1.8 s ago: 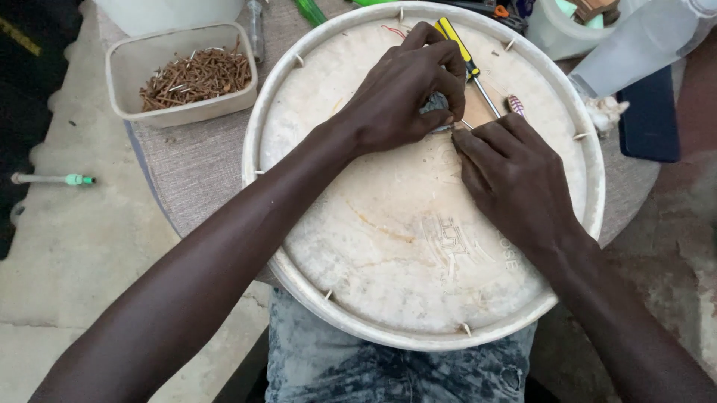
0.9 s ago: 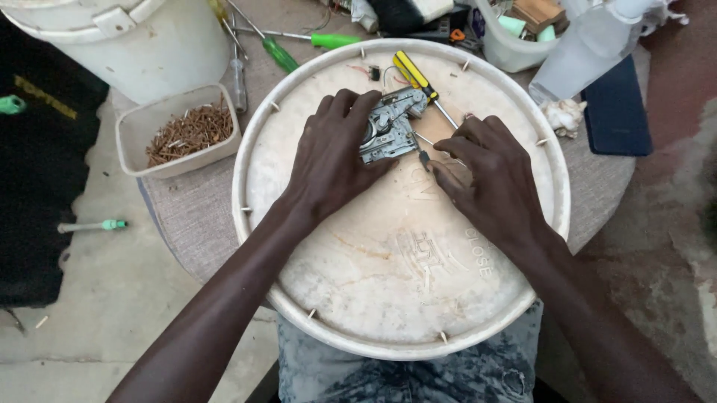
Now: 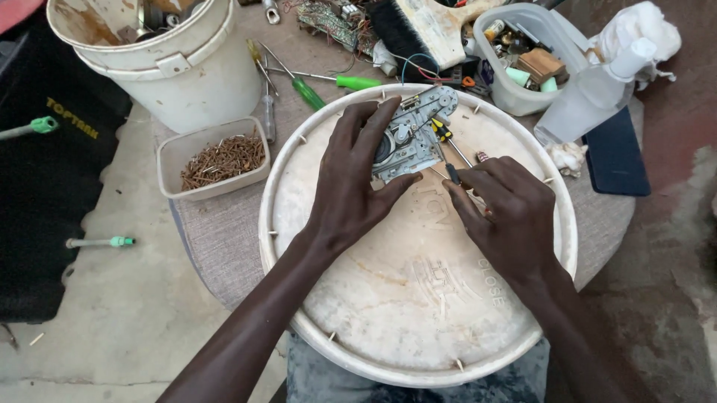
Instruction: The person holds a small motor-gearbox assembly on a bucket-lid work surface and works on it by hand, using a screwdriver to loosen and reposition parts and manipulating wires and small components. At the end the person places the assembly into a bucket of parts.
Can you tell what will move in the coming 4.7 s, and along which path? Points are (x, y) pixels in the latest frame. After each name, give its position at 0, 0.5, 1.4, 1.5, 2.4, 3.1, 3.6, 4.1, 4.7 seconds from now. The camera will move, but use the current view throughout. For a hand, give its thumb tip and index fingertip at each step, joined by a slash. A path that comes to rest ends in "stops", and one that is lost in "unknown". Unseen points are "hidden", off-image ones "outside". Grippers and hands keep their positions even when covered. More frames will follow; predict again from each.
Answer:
gray metal motor-gearbox assembly: (410, 138) (411, 135) (374, 125) (368, 132) (426, 148) (397, 199) (341, 168) (324, 160) (326, 155)
small black component with red wires: (392, 114) (392, 114) (392, 114) (392, 114) (392, 114) (392, 114) (392, 114) (396, 116) (435, 93)
left hand: (419, 172)/(396, 98) (424, 170)/(397, 98) (390, 161)/(355, 83) (386, 166)/(347, 88) (375, 192)/(366, 165) (396, 224)/(376, 195) (334, 179)/(335, 183) (317, 178)/(317, 173) (316, 175)/(319, 169)
right hand: (446, 182)/(456, 178) (450, 177)/(459, 181) (501, 191)/(495, 246) (480, 175)/(483, 236) (444, 147)/(425, 157) (403, 200)/(405, 211) (494, 156)/(488, 147) (398, 125)/(401, 116) (444, 90)/(429, 88)

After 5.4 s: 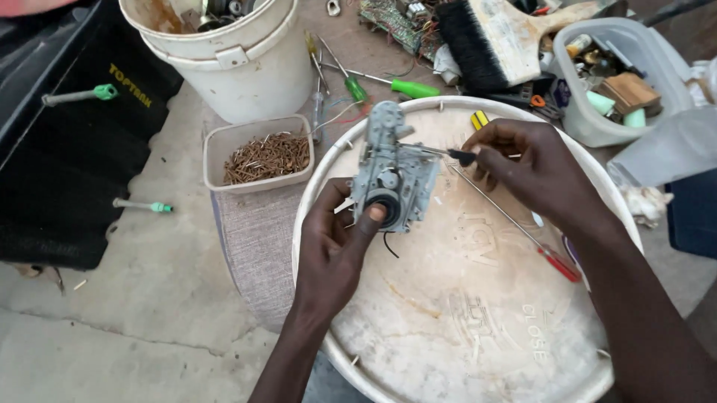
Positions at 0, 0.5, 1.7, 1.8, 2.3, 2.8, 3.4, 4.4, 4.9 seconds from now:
gray metal motor-gearbox assembly: (393, 175) (378, 168) (379, 169) (379, 170) (385, 178) (352, 164) (369, 172) (391, 181) (396, 184)
thin red-handled screwdriver: (520, 228) (520, 228) (520, 228) (520, 228) (520, 228) (522, 248) (480, 271) stops
small black component with red wires: (475, 166) (459, 168) (464, 169) (464, 168) (457, 159) stops
left hand: (380, 206)/(376, 194) (366, 199)/(366, 185) (370, 206)/(357, 191) (370, 205)/(359, 191) (376, 202)/(370, 189) (338, 187)/(339, 175) (355, 193)/(357, 175) (372, 205)/(371, 196) (374, 208)/(379, 197)
right hand: (475, 150)/(464, 155) (463, 158)/(461, 169) (471, 164)/(460, 160) (467, 161)/(456, 153) (536, 127)/(529, 135) (520, 268)/(532, 263) (549, 139)/(541, 134) (531, 157)/(543, 144) (549, 153)/(547, 156)

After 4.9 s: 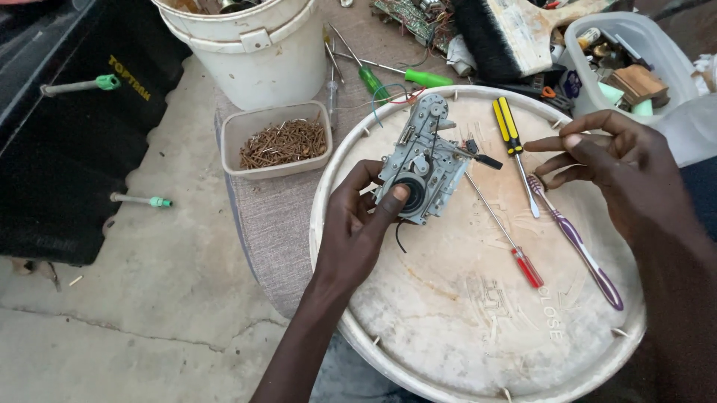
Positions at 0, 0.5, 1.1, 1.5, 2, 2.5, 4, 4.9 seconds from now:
gray metal motor-gearbox assembly: (422, 162) (427, 167) (426, 168) (424, 171) (421, 169) (420, 170) (416, 171) (434, 175)
left hand: (402, 185)/(404, 176) (414, 189)/(408, 183) (415, 189)/(404, 189) (419, 191)/(406, 187) (414, 193)/(400, 186) (417, 194)/(399, 185) (415, 199)/(397, 188) (422, 198)/(401, 178)
right hand: (566, 136)/(564, 139) (546, 164)/(546, 154) (493, 155)/(489, 136) (435, 164)/(437, 153) (448, 156)/(447, 153) (451, 160)/(450, 159) (449, 162)/(450, 158) (486, 130)/(482, 126)

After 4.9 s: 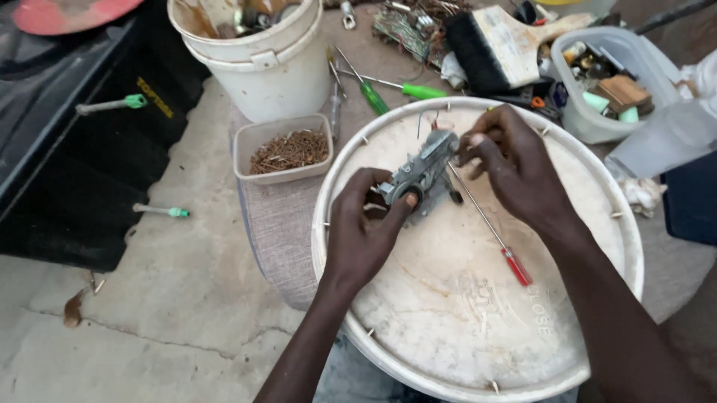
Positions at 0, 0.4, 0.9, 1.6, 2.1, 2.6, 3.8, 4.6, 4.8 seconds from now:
gray metal motor-gearbox assembly: (422, 177) (419, 186) (425, 191) (423, 188) (414, 191) (398, 149) (403, 89) (418, 109) (429, 104)
wide paintbrush with black bristles: (504, 47) (504, 47) (504, 47) (511, 38) (503, 19) (679, 50) (468, 201) (540, 190) (539, 205)
left hand: (412, 198)/(393, 181) (408, 189)/(390, 191) (427, 209)/(388, 181) (439, 208)/(401, 170) (424, 184)/(397, 169) (367, 126)/(376, 134) (388, 108)/(393, 104) (371, 95)/(388, 95) (385, 90)/(393, 96)
right hand: (472, 136)/(470, 133) (531, 141)/(525, 131) (544, 157)/(536, 155) (494, 59)/(539, 58) (490, 39)/(514, 35) (586, 113)/(627, 73) (432, 213)/(469, 206) (551, 181)/(550, 195) (563, 165)/(580, 153)

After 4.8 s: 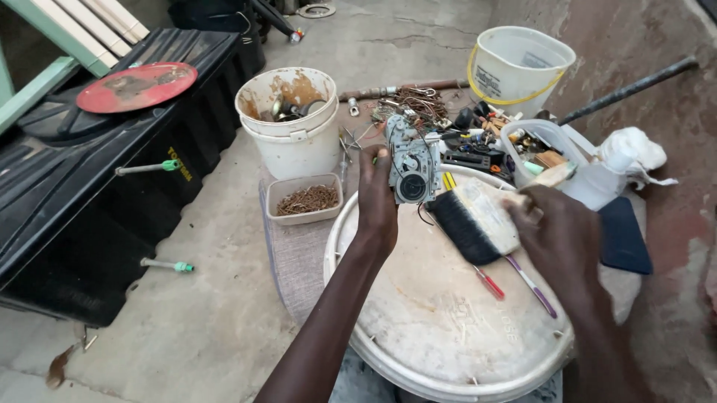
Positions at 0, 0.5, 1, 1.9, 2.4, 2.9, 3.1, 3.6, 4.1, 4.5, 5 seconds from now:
gray metal motor-gearbox assembly: (413, 162) (428, 158) (430, 160) (429, 159) (431, 162) (435, 161) (436, 161) (441, 157) stops
left hand: (384, 153)/(389, 157) (398, 147)/(398, 147) (404, 151)/(406, 152) (431, 179)/(406, 151) (423, 181)/(408, 155) (426, 184)/(414, 153) (428, 191)/(414, 151) (429, 201)/(413, 155) (440, 193)/(414, 151) (441, 194)/(418, 151) (444, 188)/(412, 146)
right hand: (506, 202)/(518, 195) (444, 182)/(438, 180) (441, 193)/(446, 193) (434, 211)/(436, 215) (440, 213)/(442, 213) (442, 216)/(440, 215) (441, 214)/(442, 216) (461, 203)/(460, 203) (460, 204)/(454, 204) (476, 202)/(463, 195) (488, 204)/(475, 188)

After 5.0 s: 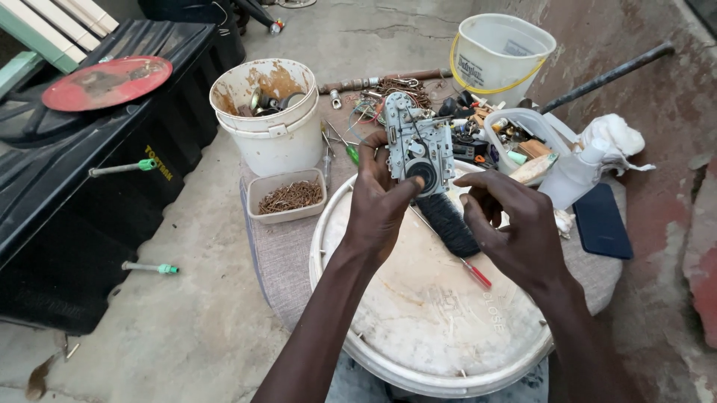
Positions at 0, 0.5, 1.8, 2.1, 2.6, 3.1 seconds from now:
gray metal motor-gearbox assembly: (418, 147) (423, 147) (384, 134) (339, 129) (271, 60) (279, 107)
left hand: (425, 181)/(391, 138) (428, 171)/(399, 130) (372, 167)/(362, 131) (317, 135)/(309, 123) (279, 145)/(274, 123) (221, 105)/(207, 80)
right hand: (469, 196)/(456, 181) (466, 184)/(455, 170) (397, 177)/(417, 127) (364, 129)/(361, 113) (278, 56)/(274, 41) (278, 91)/(284, 97)

